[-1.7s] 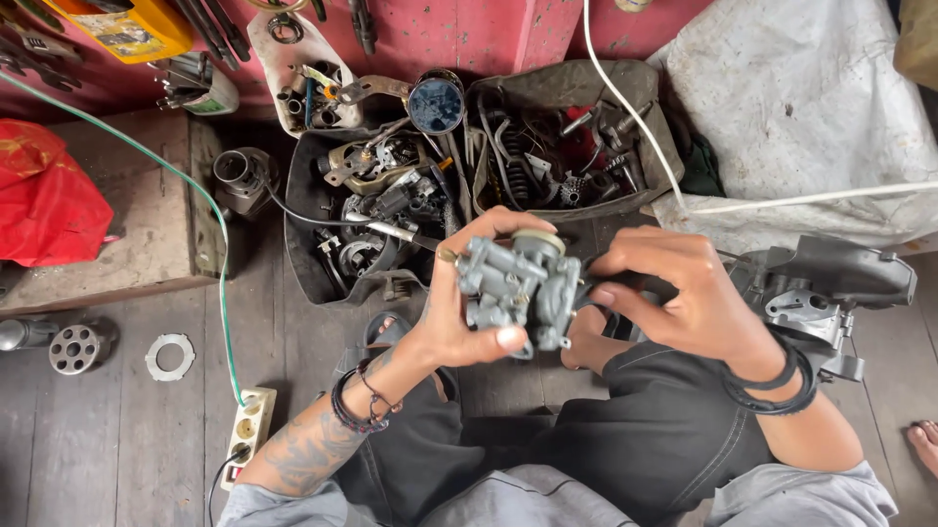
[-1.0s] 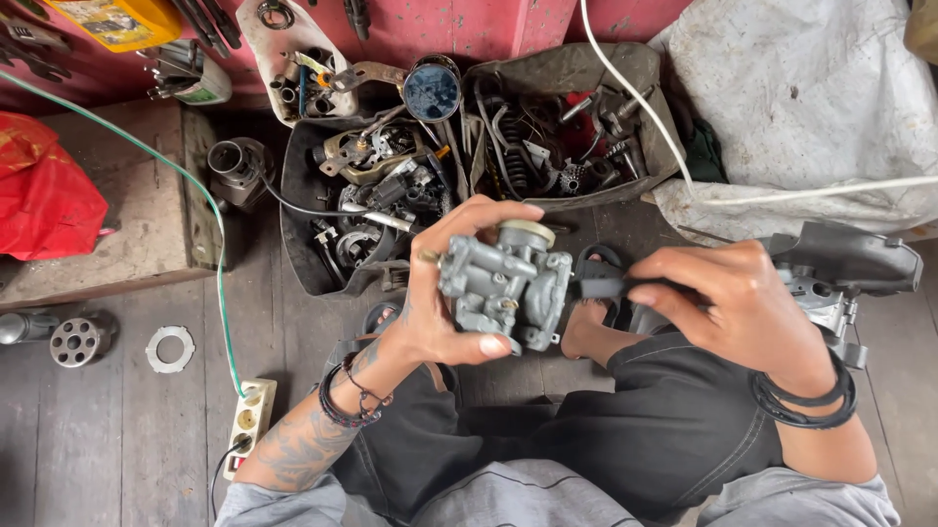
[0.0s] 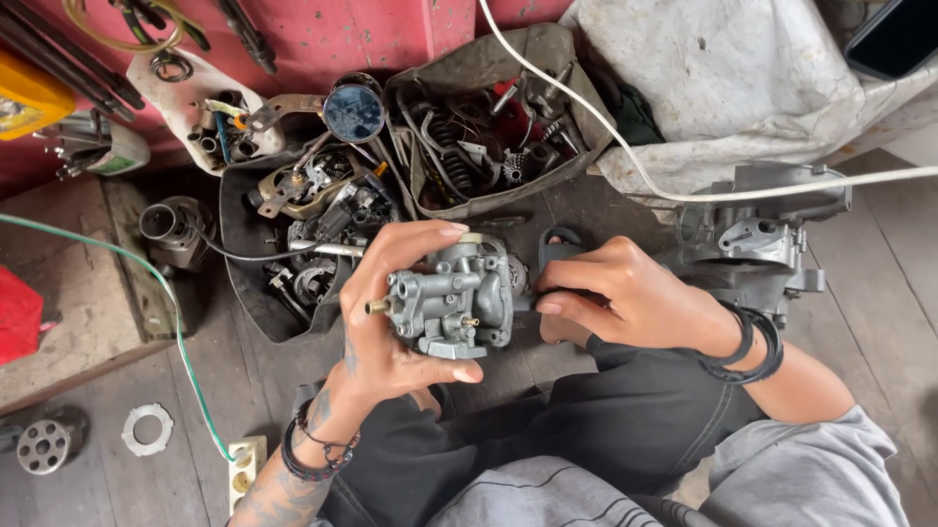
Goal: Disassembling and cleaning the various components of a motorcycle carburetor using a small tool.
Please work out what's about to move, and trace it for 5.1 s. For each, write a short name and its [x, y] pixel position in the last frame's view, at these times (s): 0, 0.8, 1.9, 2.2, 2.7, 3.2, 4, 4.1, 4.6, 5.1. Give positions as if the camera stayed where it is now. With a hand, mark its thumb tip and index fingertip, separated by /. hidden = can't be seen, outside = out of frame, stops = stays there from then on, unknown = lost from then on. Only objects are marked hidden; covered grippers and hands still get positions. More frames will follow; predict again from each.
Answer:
silver carburetor with cream cap: [451, 300] [465, 303] [481, 291] [507, 328] [453, 284] [474, 326] [451, 257] [466, 266] [457, 253] [464, 263]
dark gray long-handled brush: [545, 300] [556, 292] [600, 252] [585, 248] [570, 250] [597, 293] [562, 281] [567, 279] [578, 295] [593, 304]
left hand: [497, 375]/[457, 237] [450, 319]/[468, 245] [470, 273]/[518, 234] [496, 307]/[544, 235] [431, 253]/[499, 226] [447, 260]/[511, 292] [482, 278]/[454, 218] [493, 285]/[459, 220] [482, 269]/[453, 211] [494, 283]/[458, 228]
right hand: [547, 307]/[558, 305] [569, 294]/[576, 286] [562, 257]/[586, 260] [559, 249]/[569, 256] [572, 343]/[530, 252] [573, 348]/[575, 297] [562, 289]/[573, 274] [566, 294]/[583, 281] [571, 297]/[586, 286] [576, 302]/[592, 293]

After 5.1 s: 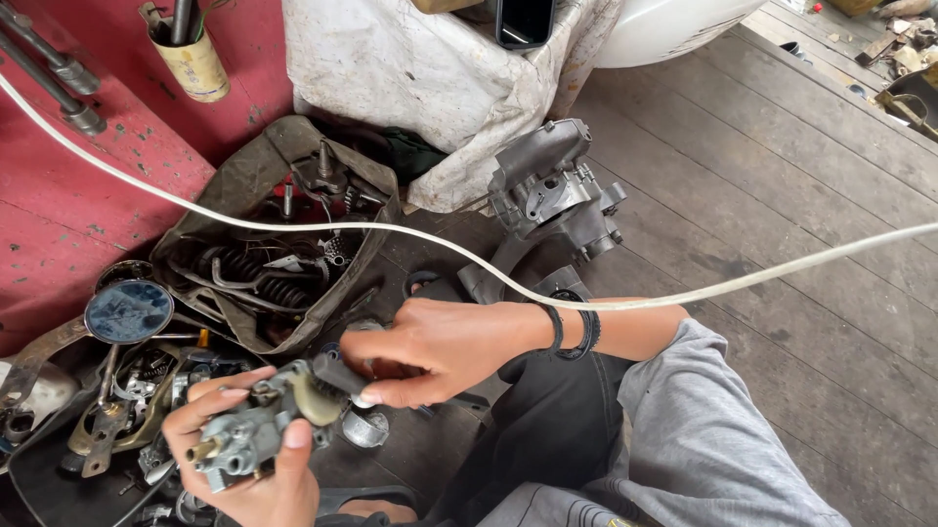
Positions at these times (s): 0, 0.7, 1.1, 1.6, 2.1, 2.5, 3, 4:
silver carburetor with cream cap: [264, 426] [315, 427] [326, 422] [340, 434] [356, 443] [326, 438] [321, 453] [287, 465]
dark gray long-handled brush: [388, 381] [383, 322] [388, 315] [374, 296] [374, 323] [363, 340] [323, 306] [291, 413]
left hand: [305, 420]/[236, 398] [353, 431]/[280, 366] [370, 444]/[298, 356] [392, 472]/[320, 364] [410, 491]/[330, 368] [386, 474]/[309, 367] [371, 488]/[298, 384] [312, 467]/[298, 410]
right hand: [371, 392]/[382, 372] [373, 353]/[371, 349] [366, 393]/[375, 366] [361, 362]/[374, 360] [366, 386]/[387, 384] [345, 395]/[363, 392] [300, 332]/[305, 344] [266, 445]/[237, 408]

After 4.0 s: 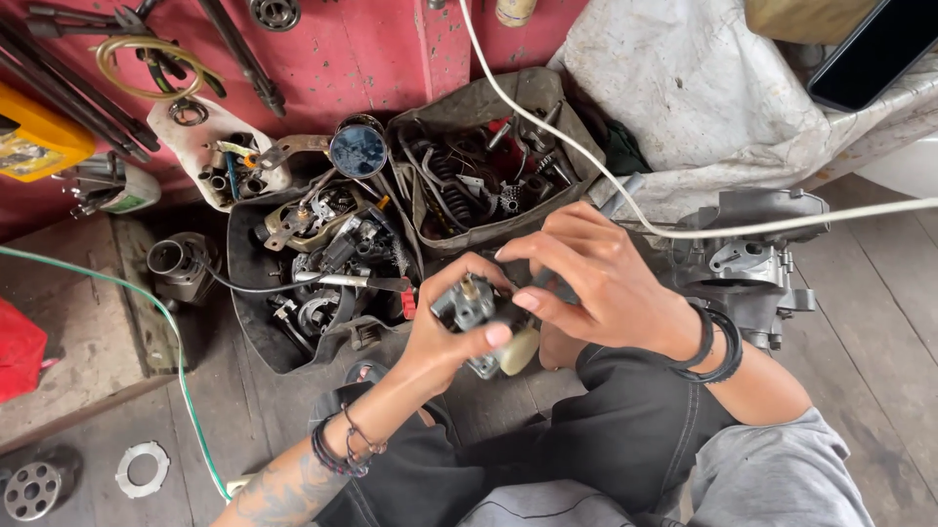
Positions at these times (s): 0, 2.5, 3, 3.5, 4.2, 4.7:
silver carburetor with cream cap: [481, 319] [451, 276] [463, 274] [452, 278] [428, 298] [408, 304]
dark gray long-handled brush: [539, 281] [508, 213] [529, 225] [524, 216] [505, 228] [469, 240]
left hand: [506, 332]/[504, 289] [460, 261]/[469, 241] [475, 267]/[486, 246] [464, 273]/[477, 246] [441, 304]/[449, 269] [442, 317]/[423, 268]
right hand: [518, 288]/[500, 252] outside unknown

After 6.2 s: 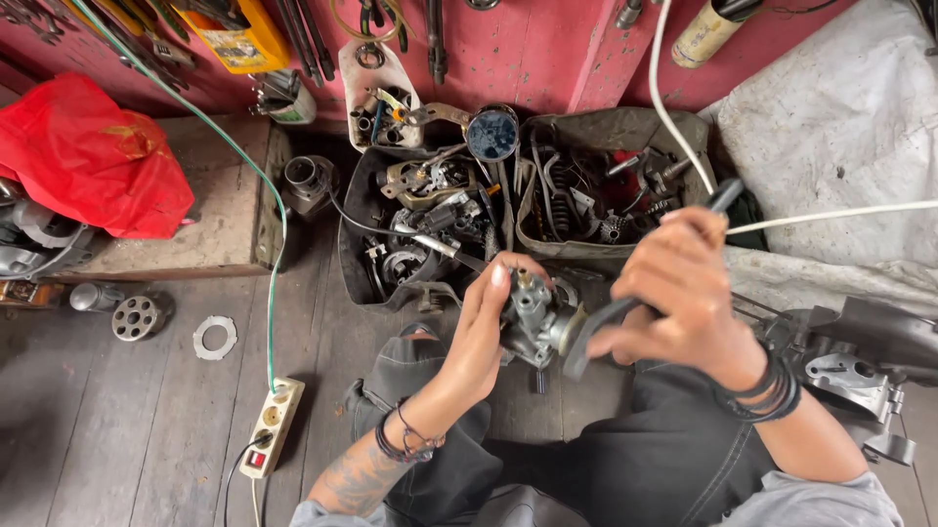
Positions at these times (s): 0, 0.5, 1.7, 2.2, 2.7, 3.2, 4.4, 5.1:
silver carburetor with cream cap: [538, 319] [539, 340] [494, 283] [489, 288] [495, 285] [500, 292] [496, 296] [492, 290]
dark gray long-handled brush: [640, 293] [651, 288] [573, 306] [579, 346] [603, 286] [589, 320] [573, 322] [571, 302]
left hand: [505, 268]/[544, 280] [526, 315]/[540, 297] [469, 288]/[474, 255] [465, 294]/[468, 265] [499, 314]/[464, 271] [450, 298]/[472, 263] [448, 294]/[501, 267] [439, 276]/[493, 262]
right hand: [575, 337]/[626, 297] [566, 333]/[623, 300] [584, 315]/[578, 305] [589, 349]/[592, 340] [593, 300]/[618, 287] [569, 328]/[598, 314] [574, 331]/[578, 311] [559, 328]/[559, 307]

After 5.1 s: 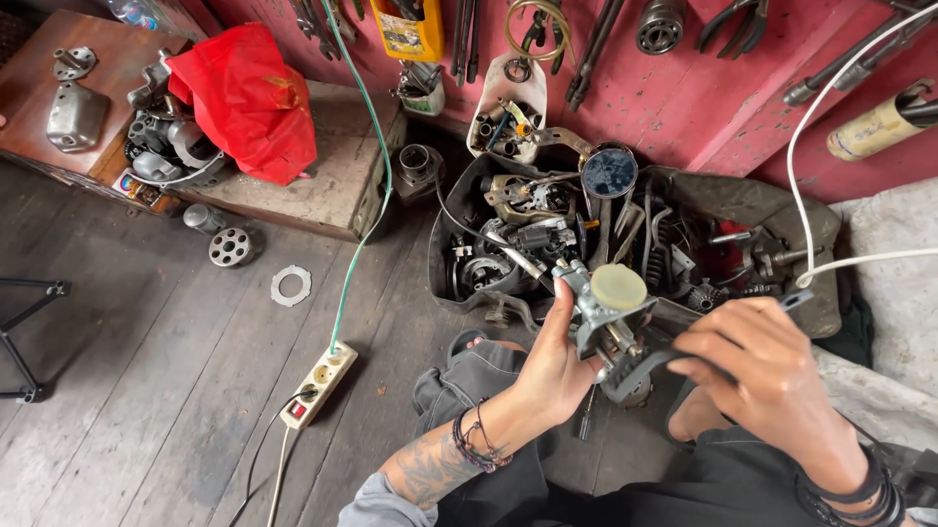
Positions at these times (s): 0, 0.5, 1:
silver carburetor with cream cap: [605, 312] [599, 324] [603, 344]
dark gray long-handled brush: [692, 348] [700, 366] [677, 375]
left hand: [558, 283]/[612, 284] [551, 283]/[620, 289] [568, 306]/[614, 316]
right hand: [669, 370]/[677, 349] [679, 371]/[694, 359] [658, 390]/[675, 372]

